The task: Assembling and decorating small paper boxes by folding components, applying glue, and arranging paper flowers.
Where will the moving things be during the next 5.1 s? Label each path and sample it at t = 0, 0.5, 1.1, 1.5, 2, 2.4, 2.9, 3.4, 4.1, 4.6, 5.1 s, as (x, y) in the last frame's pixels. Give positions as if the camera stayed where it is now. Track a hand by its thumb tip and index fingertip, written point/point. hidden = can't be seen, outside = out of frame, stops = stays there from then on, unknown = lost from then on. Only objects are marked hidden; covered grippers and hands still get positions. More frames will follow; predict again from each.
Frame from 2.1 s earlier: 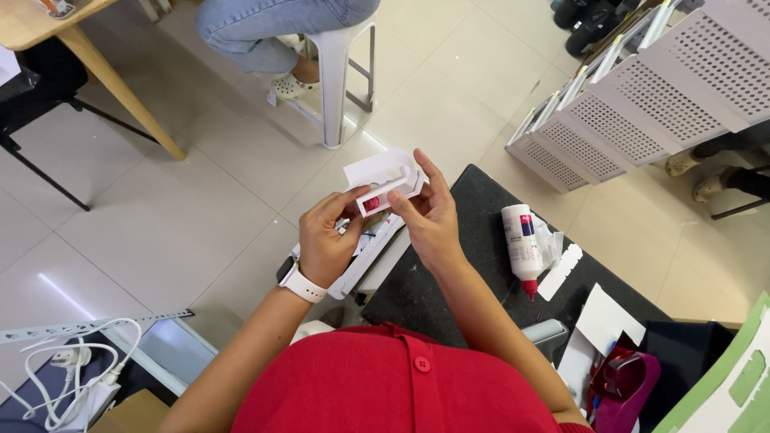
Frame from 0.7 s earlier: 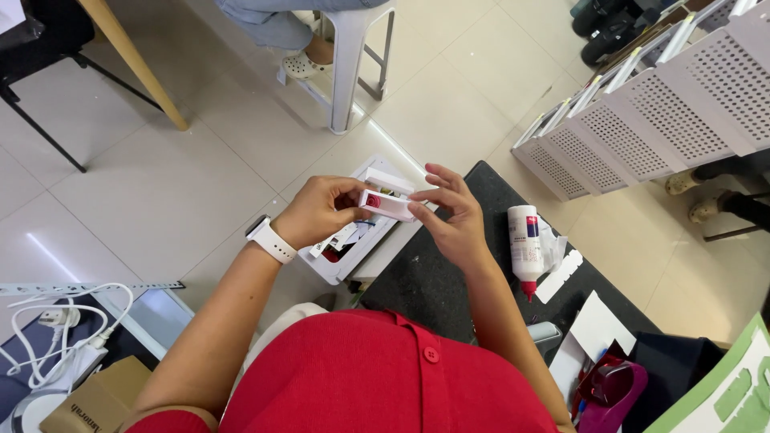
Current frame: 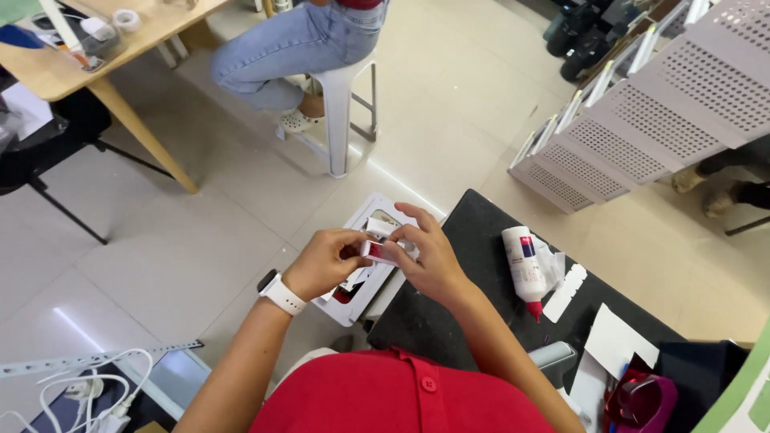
small white paper box with red insert: (384, 243) (382, 246) (385, 243) (388, 235) (384, 237) (390, 239) (413, 268) (444, 292) (428, 295) (431, 301) (433, 300)
left hand: (373, 261)/(372, 247) (374, 261)/(376, 247) (374, 259)/(379, 242) (372, 252)/(379, 234) (368, 255)/(374, 236) (375, 256)/(379, 237) (398, 282)/(401, 266) (422, 291)/(432, 277) (410, 282)/(433, 276) (417, 288)/(433, 277) (420, 287)/(434, 280)
right hand: (386, 244)/(391, 244) (386, 242)/(390, 246) (388, 240)/(393, 240) (400, 234)/(406, 210) (393, 238)/(398, 215) (399, 236)/(405, 211) (462, 280)/(465, 268) (448, 342)/(468, 321) (448, 286)/(451, 272) (463, 216)/(428, 225) (449, 362)/(435, 337)

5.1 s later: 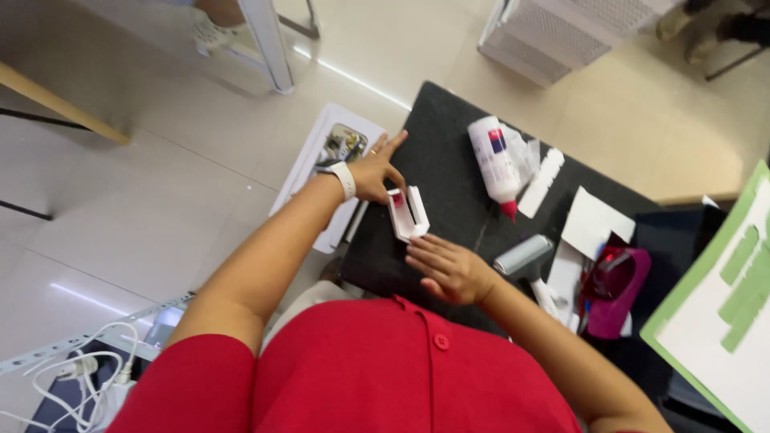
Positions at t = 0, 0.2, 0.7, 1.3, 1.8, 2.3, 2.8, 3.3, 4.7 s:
left hand: (393, 203)/(406, 192) (393, 203)/(406, 192) (392, 202)/(406, 190) (393, 202)/(405, 196) (385, 200)/(401, 195) (383, 201)/(398, 195) (381, 200)/(400, 195) (384, 200)/(402, 195) (384, 240)/(407, 192)
right hand: (425, 281)/(408, 258) (411, 254)/(401, 227) (410, 117)/(388, 141) (418, 251)/(422, 222) (454, 223)/(429, 211) (488, 242)/(470, 229) (517, 234)/(513, 218) (384, 241)/(383, 226) (388, 229)/(395, 210)

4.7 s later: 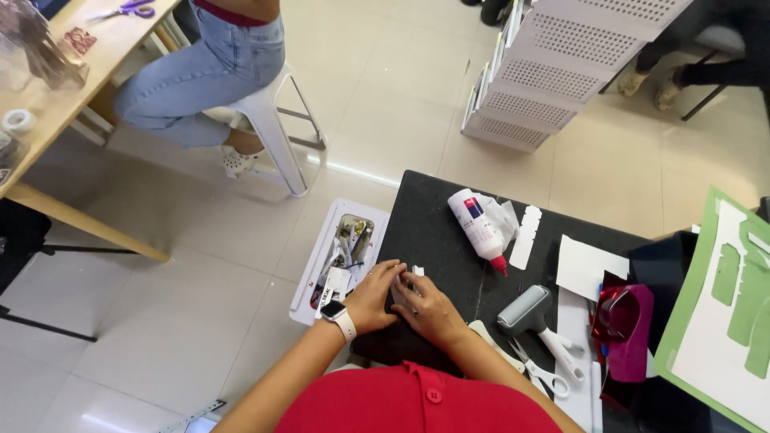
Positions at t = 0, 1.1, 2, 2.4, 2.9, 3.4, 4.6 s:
left hand: (392, 313)/(405, 265) (400, 313)/(405, 263) (401, 315)/(404, 266) (402, 315)/(403, 259) (405, 314)/(404, 268) (406, 313)/(405, 278) (403, 309)/(406, 281)
right hand: (391, 301)/(395, 282) (406, 286)/(401, 273) (414, 278)/(407, 266) (410, 281)/(406, 263) (404, 278)/(404, 265) stops

